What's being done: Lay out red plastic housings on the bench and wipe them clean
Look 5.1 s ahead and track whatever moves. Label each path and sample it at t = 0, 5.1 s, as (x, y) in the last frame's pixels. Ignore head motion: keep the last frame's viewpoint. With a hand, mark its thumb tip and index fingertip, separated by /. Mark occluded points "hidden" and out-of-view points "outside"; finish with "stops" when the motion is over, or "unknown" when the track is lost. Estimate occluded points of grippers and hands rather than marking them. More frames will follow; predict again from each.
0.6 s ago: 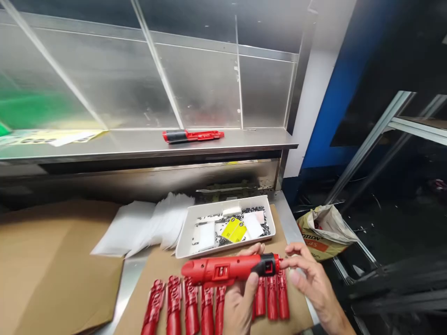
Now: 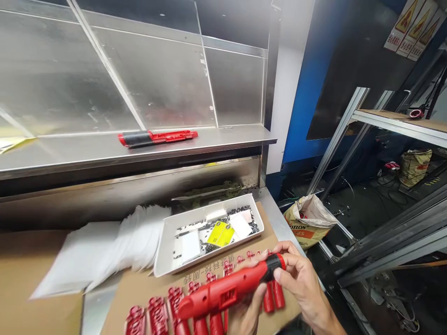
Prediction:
red plastic housing with black grip: (232, 288) (241, 281)
left hand: (265, 282)/(264, 269) (232, 281)/(245, 271)
right hand: (275, 271)/(266, 271) (291, 248)/(294, 250)

